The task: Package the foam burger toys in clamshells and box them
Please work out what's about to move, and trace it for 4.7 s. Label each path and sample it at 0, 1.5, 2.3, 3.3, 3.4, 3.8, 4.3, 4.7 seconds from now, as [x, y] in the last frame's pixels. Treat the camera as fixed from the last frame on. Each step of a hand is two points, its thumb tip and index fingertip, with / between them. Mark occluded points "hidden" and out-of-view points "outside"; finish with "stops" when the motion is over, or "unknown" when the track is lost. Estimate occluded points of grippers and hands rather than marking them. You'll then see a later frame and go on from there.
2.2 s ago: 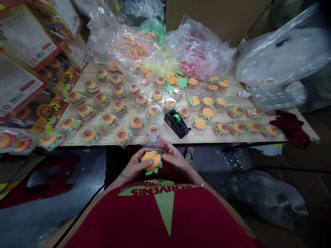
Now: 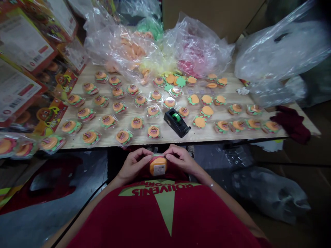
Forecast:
foam burger toy in clear clamshell: [158, 166] [157, 165] [151, 159] [155, 164] [157, 167] [155, 167] [151, 165] [152, 165]
left hand: [153, 157]/[153, 157] [152, 156]/[151, 159] [145, 150]/[150, 149] [152, 154]/[157, 160] [154, 156]/[156, 162] [151, 153]/[152, 158] [154, 151]/[151, 158] [151, 154]/[152, 156]
right hand: [166, 156]/[163, 157] [163, 156]/[161, 156] [161, 151]/[161, 154] [161, 155]/[161, 157] [157, 156]/[158, 158] [155, 154]/[156, 157] [157, 153]/[156, 153] [157, 154]/[157, 156]

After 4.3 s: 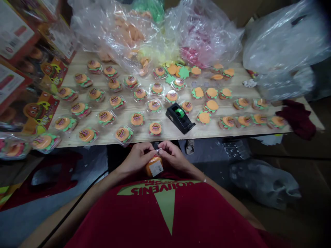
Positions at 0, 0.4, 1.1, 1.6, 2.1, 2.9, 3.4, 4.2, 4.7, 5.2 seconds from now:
foam burger toy in clear clamshell: [154, 166] [156, 167] [159, 171] [161, 167] [161, 169] [167, 166] [166, 150] [159, 150] [166, 149] [174, 143]
left hand: [157, 152]/[154, 158] [155, 155]/[155, 157] [156, 159]/[154, 164] [155, 162]/[158, 161] [154, 164]/[156, 164] [164, 150]/[161, 156] [159, 142]/[157, 138] [159, 140]/[156, 133] [164, 141]/[159, 135] [168, 134]/[165, 131]
right hand: [160, 153]/[159, 153] [161, 154]/[161, 157] [162, 159]/[162, 162] [165, 157]/[164, 160] [164, 158]/[164, 162] [167, 153]/[167, 156] [172, 150]/[166, 150] [167, 151]/[167, 159] [188, 120]/[190, 124] [192, 129]/[194, 133]

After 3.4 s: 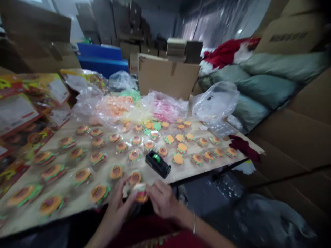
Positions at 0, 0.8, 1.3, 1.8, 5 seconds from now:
foam burger toy in clear clamshell: [139, 194] [132, 197] [137, 200] [142, 193] hidden
foam burger toy in clear clamshell: [187, 124] [187, 124] [187, 124] [187, 124] [190, 138]
left hand: [136, 189]/[136, 187] [136, 187]/[135, 181] [143, 188]/[139, 183] [146, 180]/[144, 178] unknown
right hand: [150, 196]/[145, 198] [144, 199]/[146, 210] [166, 164]/[168, 167] [171, 171]/[173, 175] [191, 122]/[191, 127]

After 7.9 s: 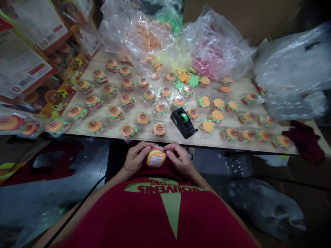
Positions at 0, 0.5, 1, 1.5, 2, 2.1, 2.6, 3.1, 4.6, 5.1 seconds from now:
foam burger toy in clear clamshell: [156, 158] [155, 163] [157, 155] [158, 166] [157, 168] [155, 168] [155, 161] [157, 163] [153, 160] [155, 159]
left hand: [152, 148]/[155, 146] [148, 149]/[155, 151] [161, 153]/[157, 138] [154, 153]/[157, 152] [156, 157]/[154, 160] [160, 157]/[153, 160] [159, 149]/[154, 152] [158, 148]/[158, 151] [152, 147]/[151, 151] [153, 146]/[153, 150]
right hand: [168, 151]/[164, 150] [167, 164]/[159, 162] [172, 161]/[169, 160] [171, 158]/[169, 159] [167, 157]/[166, 160] [164, 157]/[163, 160] [163, 154]/[160, 153] [164, 153]/[165, 154] [163, 162]/[163, 158] [167, 162]/[165, 157]

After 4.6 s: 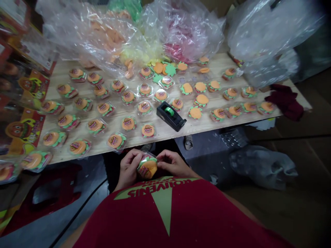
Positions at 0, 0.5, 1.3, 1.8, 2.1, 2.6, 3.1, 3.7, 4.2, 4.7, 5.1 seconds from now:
foam burger toy in clear clamshell: [147, 167] [148, 165] [148, 164] [148, 167] [148, 165] [148, 165] [154, 170] [160, 167] [160, 167] [161, 166] [163, 165]
left hand: [143, 154]/[143, 157] [142, 153]/[144, 156] [142, 154]/[143, 154] [144, 155]/[146, 154] [142, 154]/[143, 155] [143, 153]/[144, 155] [153, 155]/[152, 160] [152, 158]/[154, 159] [165, 153]/[163, 157] [165, 153]/[165, 156] [166, 150]/[167, 154]
right hand: [157, 165]/[157, 161] [161, 164]/[159, 159] [159, 165]/[158, 159] [158, 169]/[156, 164] [159, 163]/[159, 155] [159, 164]/[160, 160] [153, 156]/[154, 156] [167, 155]/[166, 156] [170, 152]/[167, 153] [180, 117]/[183, 120] [185, 124]/[185, 127]

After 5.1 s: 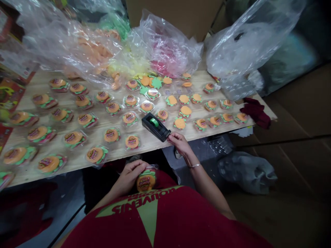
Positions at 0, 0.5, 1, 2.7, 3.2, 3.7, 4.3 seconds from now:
foam burger toy in clear clamshell: [146, 180] [149, 182] [148, 182] [198, 108] stops
foam burger toy in clear clamshell: [197, 98] [197, 98] [197, 98] [197, 98] [198, 89] [205, 97] [137, 171]
left hand: [148, 164]/[150, 167] [148, 164]/[146, 172] [145, 164]/[145, 173] unknown
right hand: [169, 135]/[170, 138] [151, 170]/[155, 172] [149, 163]/[151, 159] [201, 100]/[201, 98] [194, 95]/[201, 84] [197, 104]/[206, 87] [144, 169]/[144, 151]

